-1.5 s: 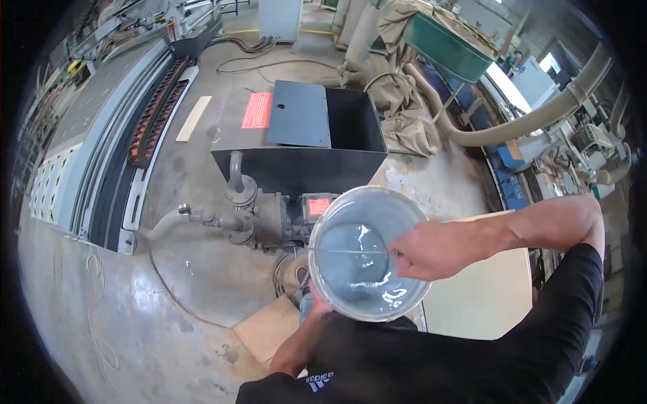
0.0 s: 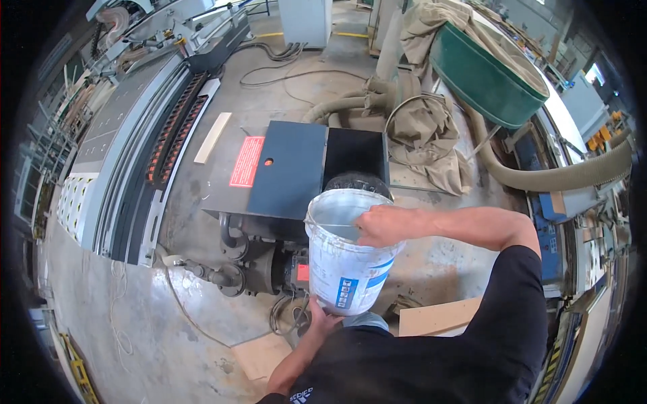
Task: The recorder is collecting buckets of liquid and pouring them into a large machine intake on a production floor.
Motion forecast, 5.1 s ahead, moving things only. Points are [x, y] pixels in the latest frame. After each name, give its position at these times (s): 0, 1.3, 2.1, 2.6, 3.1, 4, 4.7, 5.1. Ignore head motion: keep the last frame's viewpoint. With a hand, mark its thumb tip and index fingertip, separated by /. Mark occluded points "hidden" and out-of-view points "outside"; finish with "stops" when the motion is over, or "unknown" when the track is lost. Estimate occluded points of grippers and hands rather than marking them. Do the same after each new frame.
white plastic bucket with blue label: [351, 252] [362, 232] [373, 189] [373, 179] [276, 214] [204, 389] [219, 384] [220, 398]
left hand: [316, 295]/[330, 298] [325, 281]/[344, 286] [295, 196]/[317, 201] [301, 115]/[317, 121] [226, 311]/[247, 304] [283, 398]/[290, 399] outside outside
right hand: [365, 241]/[369, 233] [367, 207]/[372, 200] [366, 156]/[374, 162] [378, 119]/[384, 130] [264, 253]/[267, 249] [181, 375]/[186, 369] [187, 380]/[190, 375] [178, 387]/[181, 386]

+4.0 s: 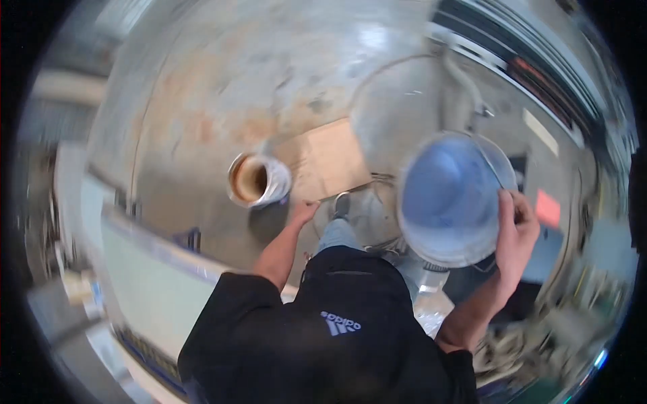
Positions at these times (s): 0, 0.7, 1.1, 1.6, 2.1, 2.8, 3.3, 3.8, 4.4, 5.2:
white plastic bucket with blue label: [455, 200] [371, 148] [330, 132] [328, 120] [293, 70] [169, 81] [125, 94] [104, 110] [91, 135] [96, 148]
white bucket with brown-stained interior: [259, 181] [259, 181] [259, 181] [271, 186] [253, 184] [166, 198] [112, 178] [78, 175] [72, 189] [72, 195]
left hand: [317, 202]/[309, 205] [276, 232]/[276, 236] [271, 239]/[278, 246] [262, 222]/[268, 215] [257, 201]/[263, 201] [155, 203]/[162, 201] [104, 194]/[105, 191] [69, 185]/[70, 182] [67, 197]/[67, 194] [73, 211]/[73, 208]
right hand: [503, 196]/[501, 200] [388, 107]/[386, 109] [360, 79]/[360, 85] [327, 68]/[337, 74] [291, 19]/[305, 23] [150, 67]/[156, 66] [117, 87]/[120, 83] [99, 109]/[101, 106] [88, 129]/[89, 127] [91, 142]/[95, 143]

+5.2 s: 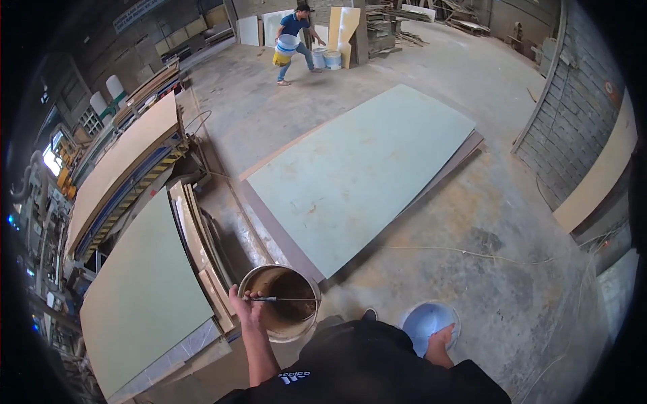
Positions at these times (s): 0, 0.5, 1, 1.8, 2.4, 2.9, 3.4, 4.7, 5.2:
white plastic bucket with blue label: [429, 327] [450, 307] [495, 216] [484, 113] [475, 156] [482, 157] [469, 105] [405, 38] [382, 28]
white bucket with brown-stained interior: [280, 303] [283, 299] [291, 275] [320, 249] [318, 205] [325, 200] [343, 182] [332, 87] [329, 72]
left hand: [235, 284]/[243, 288] [231, 279]/[243, 286] [252, 257]/[257, 255] [288, 213]/[296, 219] [295, 183]/[301, 182] [304, 162]/[312, 166] [316, 143]/[323, 148] [319, 63]/[323, 64] [320, 52]/[322, 52]
right hand: [455, 325]/[445, 328] [458, 303]/[449, 309] [489, 227]/[480, 232] [485, 165]/[484, 171] [493, 193]/[491, 198] [500, 196]/[497, 202] [480, 148]/[477, 153] [425, 71]/[424, 74] [404, 56]/[403, 58]

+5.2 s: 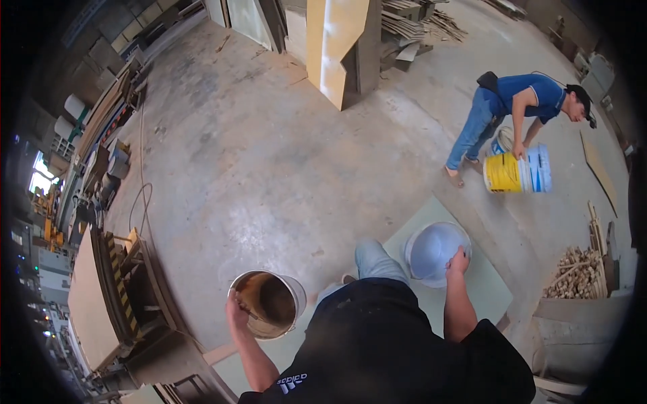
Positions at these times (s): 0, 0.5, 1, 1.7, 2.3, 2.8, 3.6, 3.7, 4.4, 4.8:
white plastic bucket with blue label: [438, 254] [394, 173] [368, 126] [332, 99] [319, 90] [312, 89] stops
white bucket with brown-stained interior: [267, 304] [247, 207] [250, 131] [288, 89] [298, 81] stops
left hand: [230, 291]/[235, 296] [215, 180]/[222, 186] [241, 99]/[239, 107] [284, 69]/[282, 72] [302, 62]/[297, 63] [233, 96]/[233, 97] [172, 104]/[173, 111] [177, 103]/[177, 109] [253, 96]/[257, 98] [233, 111]/[236, 115]
right hand: [461, 245]/[457, 252] [406, 156]/[403, 161] [378, 114]/[375, 118] [338, 92]/[334, 92] [325, 76]/[322, 79] [289, 82]/[290, 80] [187, 101]/[191, 100] [187, 103]/[190, 102] [194, 105]/[194, 107] [196, 113]/[200, 115]

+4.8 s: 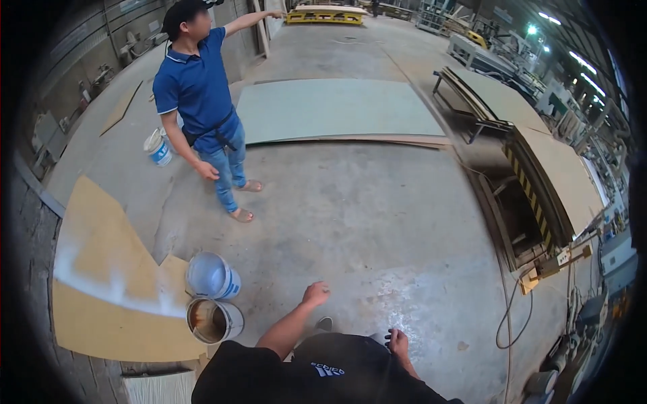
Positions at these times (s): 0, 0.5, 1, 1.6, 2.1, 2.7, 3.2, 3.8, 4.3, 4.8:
left hand: [326, 292]/[324, 288] [301, 332]/[296, 332] [365, 301]/[362, 300] [327, 310]/[323, 311] [336, 314]/[328, 315] [312, 331]/[310, 339] [301, 360]/[299, 361] [270, 307]/[265, 305] [288, 354]/[286, 358] [267, 340]/[266, 344]
right hand: [397, 328]/[391, 331] [403, 306]/[402, 309] [415, 309]/[414, 312] [416, 299]/[415, 303] [411, 292]/[411, 295] [360, 274]/[356, 264] [270, 260]/[266, 253] [323, 93]/[322, 85] [229, 270]/[228, 261] [141, 199]/[143, 197]

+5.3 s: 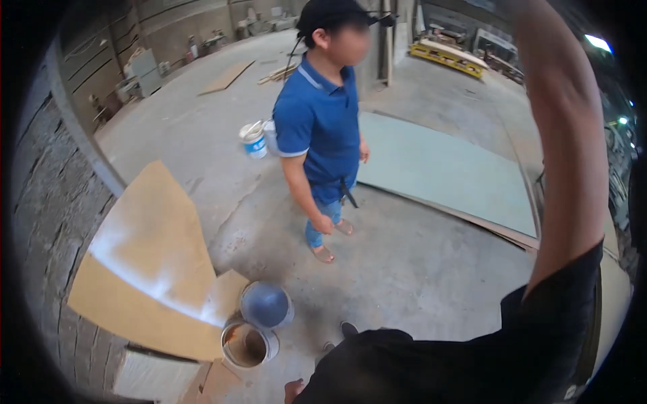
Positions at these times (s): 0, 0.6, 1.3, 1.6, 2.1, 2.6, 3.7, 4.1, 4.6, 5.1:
left hand: [305, 382]/[304, 381] [280, 321]/[278, 320] [290, 366]/[289, 361] [327, 355]/[326, 350] [461, 372]/[462, 357] outside/[471, 395] outside outside outside unknown
right hand: [433, 42]/[433, 40] [560, 371]/[563, 371] [591, 258]/[605, 246] unknown

